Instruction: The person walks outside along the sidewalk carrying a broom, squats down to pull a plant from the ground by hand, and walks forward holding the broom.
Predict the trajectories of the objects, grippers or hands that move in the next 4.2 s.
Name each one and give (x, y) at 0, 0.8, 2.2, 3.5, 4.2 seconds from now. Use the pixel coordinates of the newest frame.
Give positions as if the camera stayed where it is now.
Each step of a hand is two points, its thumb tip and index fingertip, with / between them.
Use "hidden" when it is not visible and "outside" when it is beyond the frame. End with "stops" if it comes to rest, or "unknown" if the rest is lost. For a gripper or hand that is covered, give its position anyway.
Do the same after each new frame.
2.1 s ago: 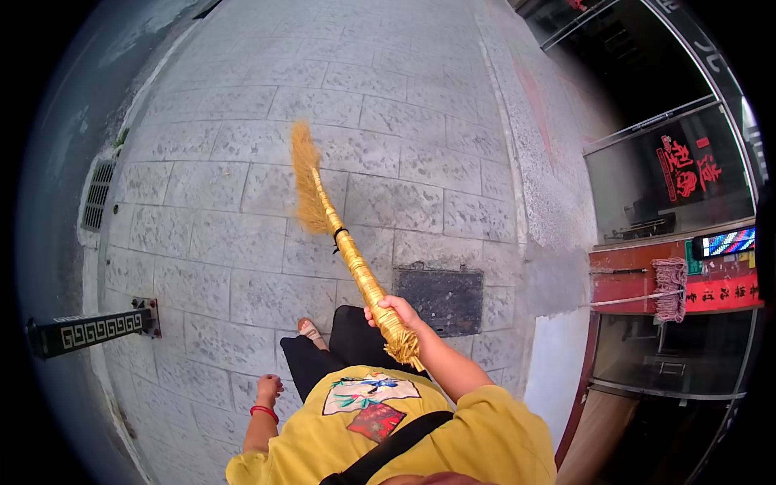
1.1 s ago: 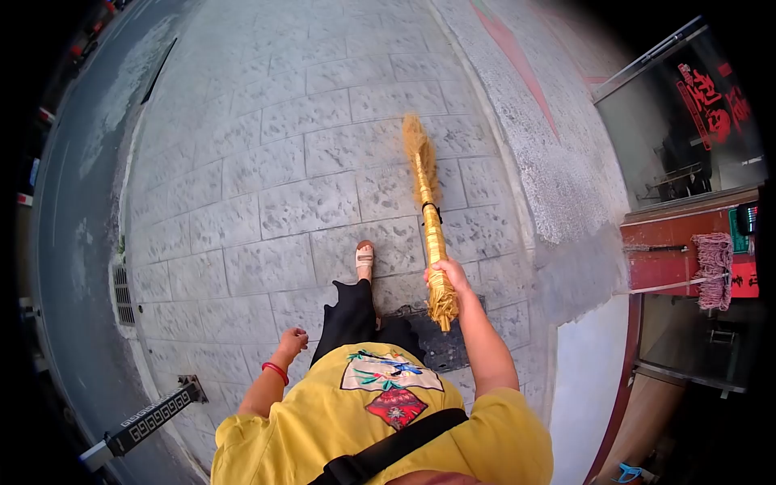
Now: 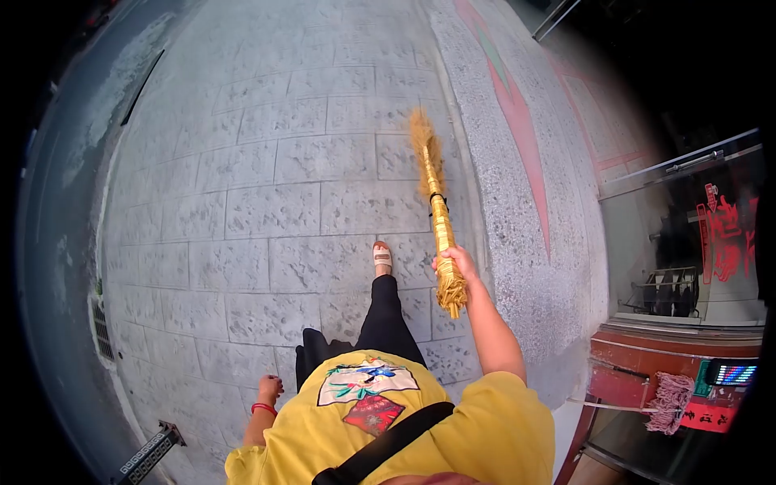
straw broom: (438, 206) (464, 107) (332, 207) (200, 260) (149, 345)
left hand: (281, 380)/(280, 379) (332, 291)/(331, 292) (338, 355)/(338, 354) (276, 429)/(278, 427) (251, 438)/(254, 435)
right hand: (444, 252)/(440, 245) (491, 130)/(483, 136) (355, 241)/(360, 249) (209, 286)/(213, 284) (164, 351)/(172, 355)

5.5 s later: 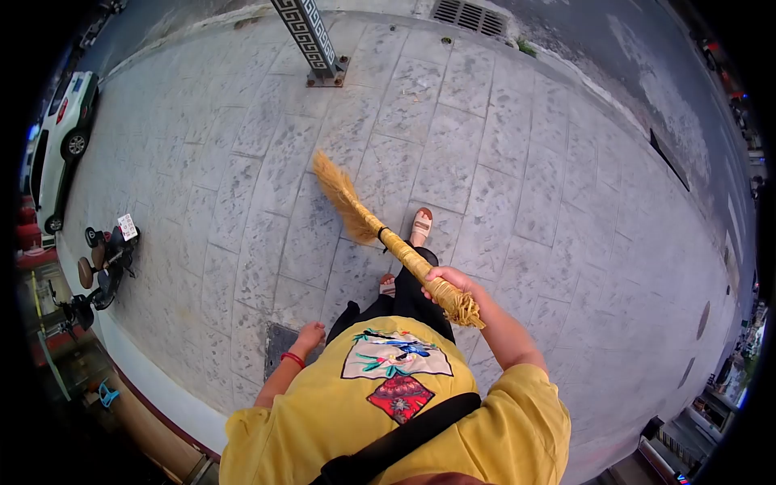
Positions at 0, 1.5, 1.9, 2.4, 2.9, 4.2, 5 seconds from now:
straw broom: (389, 239) (440, 72) (379, 23) (459, 21) (500, 47) outside outside
left hand: (323, 332)/(324, 327) (292, 140)/(296, 140) (276, 145)/(279, 146) (303, 98)/(306, 100) (364, 52)/(365, 56) (379, 20)/(378, 23) (422, 16)/(421, 21)
right hand: (431, 276)/(424, 281) (436, 102)/(426, 110) (366, 30)/(356, 33) (451, 43)/(444, 48) (480, 46)/(477, 50) outside outside

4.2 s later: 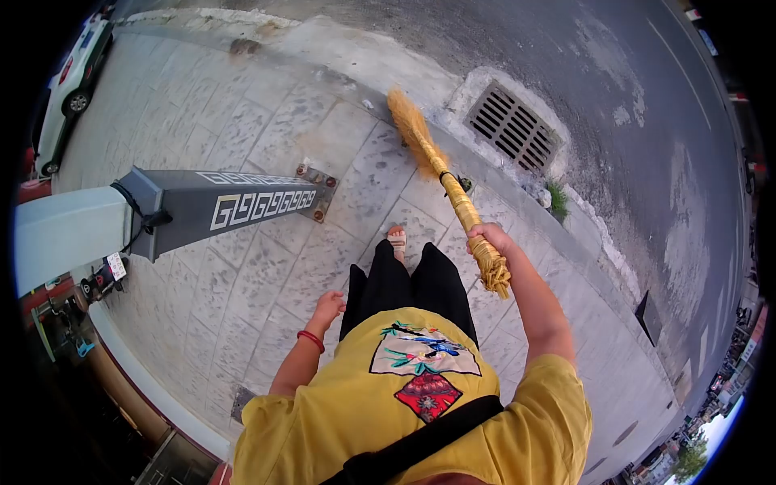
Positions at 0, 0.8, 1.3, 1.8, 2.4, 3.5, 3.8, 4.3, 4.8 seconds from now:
straw broom: (450, 184) (437, 137) (431, 153) (381, 160) (389, 160) (396, 163) stops
small green weed: (466, 183) (466, 183) (466, 183) (466, 183) (464, 182) (501, 159) hidden hidden hidden
left hand: (342, 302)/(343, 295) (399, 308)/(399, 302) (426, 254)/(427, 253) (393, 186)/(396, 184) (387, 162)/(392, 157) (395, 161)/(400, 157) stops
right hand: (470, 234)/(467, 238) (465, 168)/(455, 177) (452, 220)/(456, 214) (444, 206)/(443, 208) (462, 185)/(468, 185) (499, 162)/(499, 162) (465, 186)/(468, 185) (471, 177)/(471, 180) (460, 184)/(465, 185)

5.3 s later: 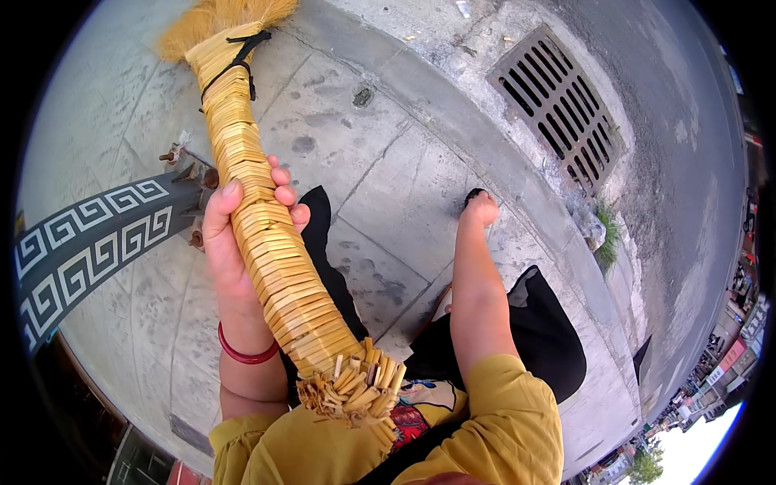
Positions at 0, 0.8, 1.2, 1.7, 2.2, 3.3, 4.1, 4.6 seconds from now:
straw broom: (245, 176) (249, 147) (180, 121) (267, 364) hidden hidden hidden hidden
left hand: (235, 183)/(276, 158) (289, 190)/(306, 177) (284, 234)/(248, 220) (445, 480)/(372, 423) outside outside outside outside
right hand: (484, 193)/(483, 197) (388, 133)/(371, 142) (316, 374)/(308, 284) outside unknown

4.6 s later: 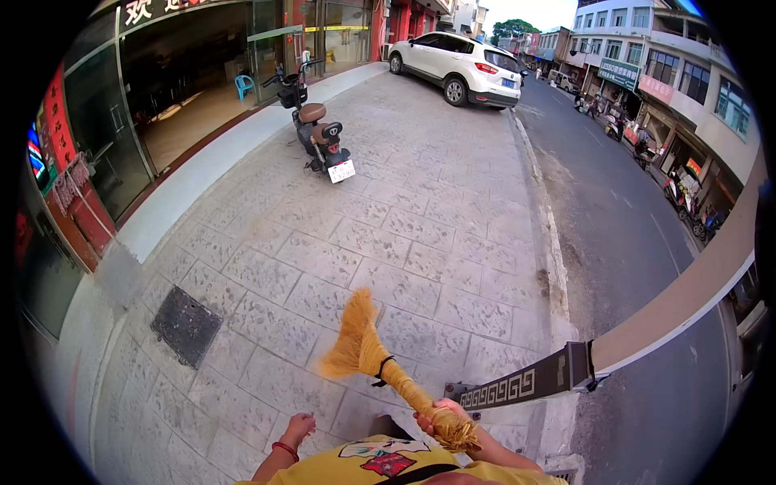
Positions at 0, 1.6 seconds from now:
straw broom: (389, 370) (259, 161)
left hand: (315, 421)/(316, 421) (209, 242)/(209, 243)
right hand: (437, 402)/(422, 414) (270, 155)/(267, 163)

